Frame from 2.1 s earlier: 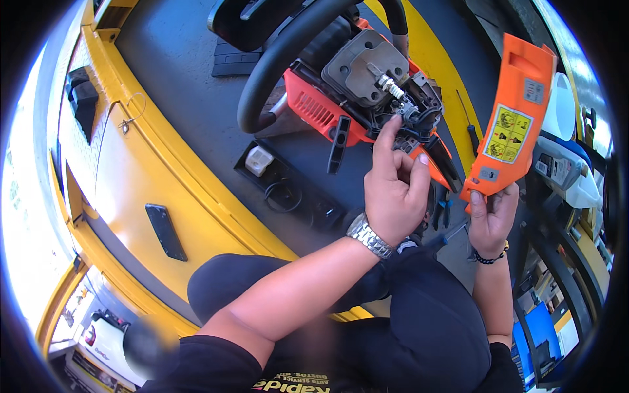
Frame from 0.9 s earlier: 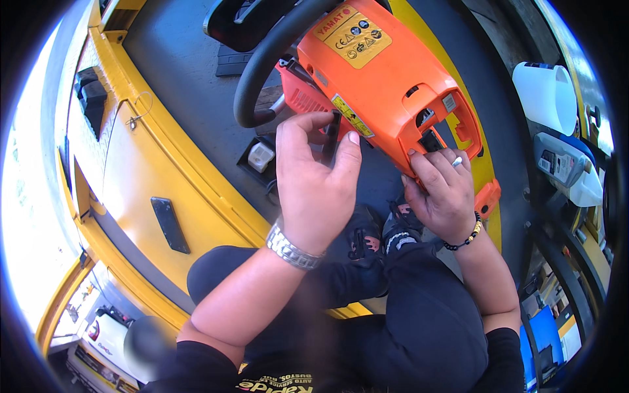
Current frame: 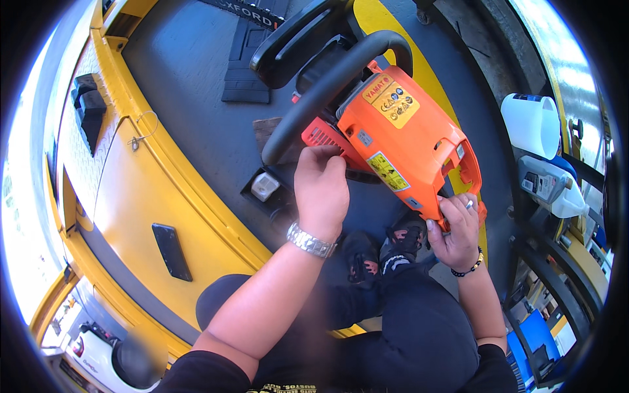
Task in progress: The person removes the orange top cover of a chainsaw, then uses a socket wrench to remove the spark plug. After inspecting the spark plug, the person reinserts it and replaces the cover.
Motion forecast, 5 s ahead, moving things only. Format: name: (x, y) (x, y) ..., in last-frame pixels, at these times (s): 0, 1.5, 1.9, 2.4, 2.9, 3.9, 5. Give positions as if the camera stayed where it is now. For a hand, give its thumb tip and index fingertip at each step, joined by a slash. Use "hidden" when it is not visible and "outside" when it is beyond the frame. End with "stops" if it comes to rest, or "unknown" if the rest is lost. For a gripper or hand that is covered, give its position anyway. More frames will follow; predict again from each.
orange chainsaw top cover: (411, 142) (497, 142) (478, 141) (393, 133) (383, 118) (376, 119) (374, 126)
left hand: (337, 157)/(336, 151) (364, 159)/(367, 132) (356, 166)/(331, 126) (357, 171)/(321, 128) (359, 145)/(317, 105) (389, 161)/(323, 94) (374, 134)/(319, 73)
right hand: (432, 219)/(437, 199) (519, 215)/(506, 214) (513, 217)/(500, 187) (417, 203)/(429, 181) (385, 185)/(392, 157) (388, 189)/(452, 130) (391, 187)/(448, 129)

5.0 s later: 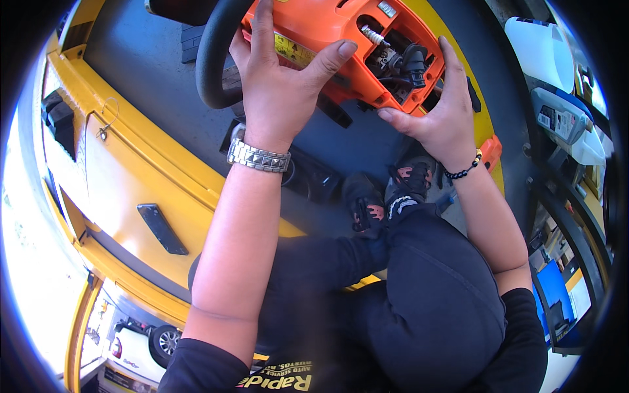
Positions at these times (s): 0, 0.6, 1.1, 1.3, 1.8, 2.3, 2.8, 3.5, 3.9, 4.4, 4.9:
orange chainsaw top cover: (344, 41) (361, 71) (363, 70) (376, 76) (367, 54) (372, 48) (372, 47) (369, 51) (365, 51) (366, 54) (347, 39)
left hand: (345, 50)/outside (309, 24)/outside (345, 124)/(336, 86) (359, 114)/(332, 84) (368, 103)/(336, 76) (386, 103)/(356, 74) (360, 90)/(347, 74) (362, 87)/(352, 79) (357, 89)/(347, 81) (338, 79)/(330, 11) (337, 76)/(352, 16)
right hand: (382, 114)/(443, 40) (388, 105)/(443, 36) (379, 102)/(444, 34) (382, 103)/(438, 28) (378, 95)/(419, 28) (392, 93)/(424, 41) (384, 98)/(442, 21) (384, 91)/(417, 17) (382, 99)/(427, 17) (387, 99)/(432, 18) (385, 111)/(437, 33)

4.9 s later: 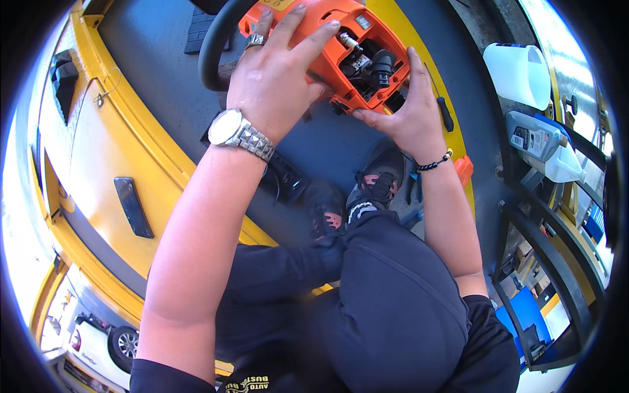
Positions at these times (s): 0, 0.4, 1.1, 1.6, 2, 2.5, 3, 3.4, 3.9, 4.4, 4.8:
orange chainsaw top cover: (329, 47) (332, 42) (330, 44) (334, 43) (341, 47) (342, 51) (331, 41) (326, 37) (321, 37) (321, 37) (326, 42)
left hand: (316, 79)/(335, 27) (315, 89)/(341, 26) (318, 97)/(347, 41) (315, 78)/(341, 11) (333, 75)/(348, 4) (320, 79)/(346, 15) (318, 77)/(332, 11) (319, 17)/(269, 1) (301, 23)/(260, 13) (287, 24)/(245, 15) (290, 25)/(242, 16)
right hand: (356, 116)/(412, 50) (356, 122)/(413, 54) (356, 122)/(414, 59) (355, 126)/(418, 54) (362, 116)/(416, 48) (359, 113)/(413, 43) (357, 120)/(409, 44) (355, 125)/(405, 47) (355, 122)/(405, 41) (353, 130)/(406, 45) (358, 122)/(407, 41)

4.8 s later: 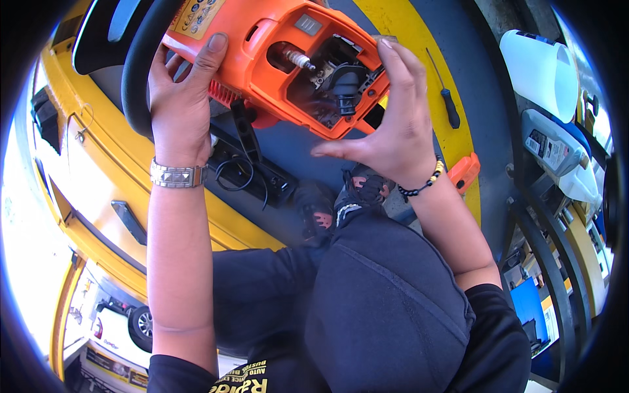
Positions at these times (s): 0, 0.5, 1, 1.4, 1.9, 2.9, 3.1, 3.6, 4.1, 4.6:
orange chainsaw top cover: (273, 51) (276, 53) (276, 61) (274, 62) (276, 65) (281, 63) (276, 59) (280, 55) (278, 57) (285, 60)
left hand: (223, 42)/(183, 31) (231, 40)/(196, 36) (203, 67)/(209, 71) (216, 58)/(221, 60) (224, 59)/(194, 59) (224, 64)/(199, 49) (215, 59)/(193, 53) (325, 172)/(213, 68) (326, 164)/(217, 72) (320, 159)/(218, 59)
right hand: (324, 143)/(384, 36) (357, 44)/(354, 34) (378, 72)/(350, 37) (375, 109)/(342, 45) (383, 117)/(362, 28) (357, 132)/(358, 53) (370, 121)/(366, 56) (388, 124)/(363, 39) (385, 110)/(363, 41) (398, 112)/(369, 35)

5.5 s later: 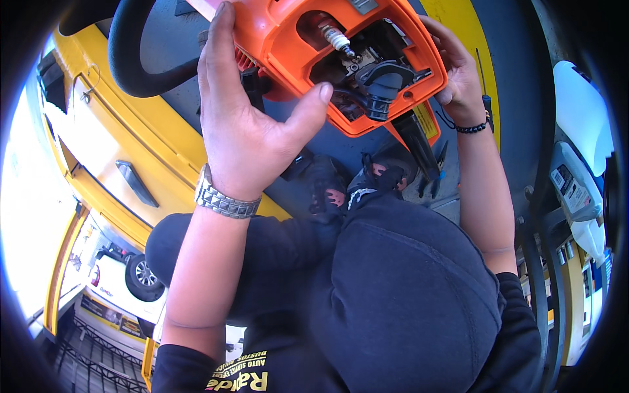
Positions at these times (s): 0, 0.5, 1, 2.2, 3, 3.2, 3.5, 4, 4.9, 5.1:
orange chainsaw top cover: (329, 39) (317, 19) (302, 8) (301, 26) outside outside (299, 4) (294, 16) (314, 54) (322, 55)
orange and black chainsaw: (275, 54) (275, 54) (275, 54) (275, 54) (265, 8) outside (245, 16) (245, 39) (276, 72) (276, 72)
left hand: (321, 100)/(227, 11) (297, 64)/outside (296, 51)/outside outside (193, 7)/outside outside (73, 64)/(127, 40) (92, 66)/(118, 41) (248, 60)/(378, 32) (263, 72)/(382, 13)
right hand: (448, 107)/(418, 19) (422, 122)/(398, 20) (401, 82)/(391, 11) outside (428, 120)/(438, 96) (416, 112)/(419, 100) (408, 140)/(412, 121) (401, 135)/(411, 116) (344, 131)/(422, 72) (343, 133)/(426, 68)

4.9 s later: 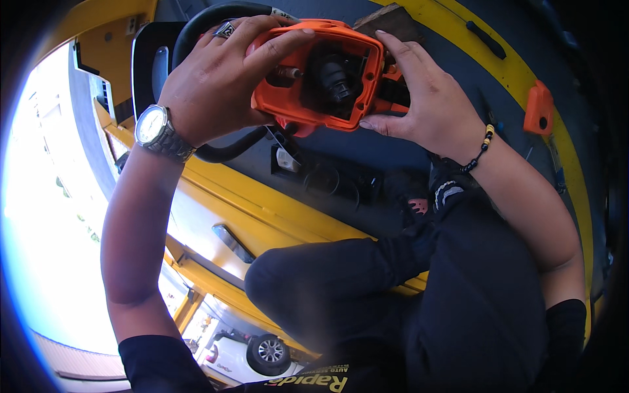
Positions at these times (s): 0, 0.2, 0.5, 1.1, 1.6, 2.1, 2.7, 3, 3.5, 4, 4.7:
left hand: (273, 104)/(315, 32) (282, 103)/(310, 21) (265, 102)/(313, 34) (273, 103)/(306, 25) (276, 97)/(304, 18) (285, 104)/(310, 25) (288, 102)/(304, 15) (289, 101)/(319, 17) (291, 106)/(311, 13) (278, 103)/(300, 31) (286, 103)/(311, 28)
right hand: (370, 120)/(383, 37) (372, 123)/(384, 33) (371, 125)/(381, 30) (373, 127)/(381, 35) (372, 125)/(386, 37) (378, 124)/(385, 36) (374, 123)/(380, 22) (367, 98)/(370, 18) (364, 113)/(361, 14) (363, 117)/(367, 16) (365, 117)/(369, 17)

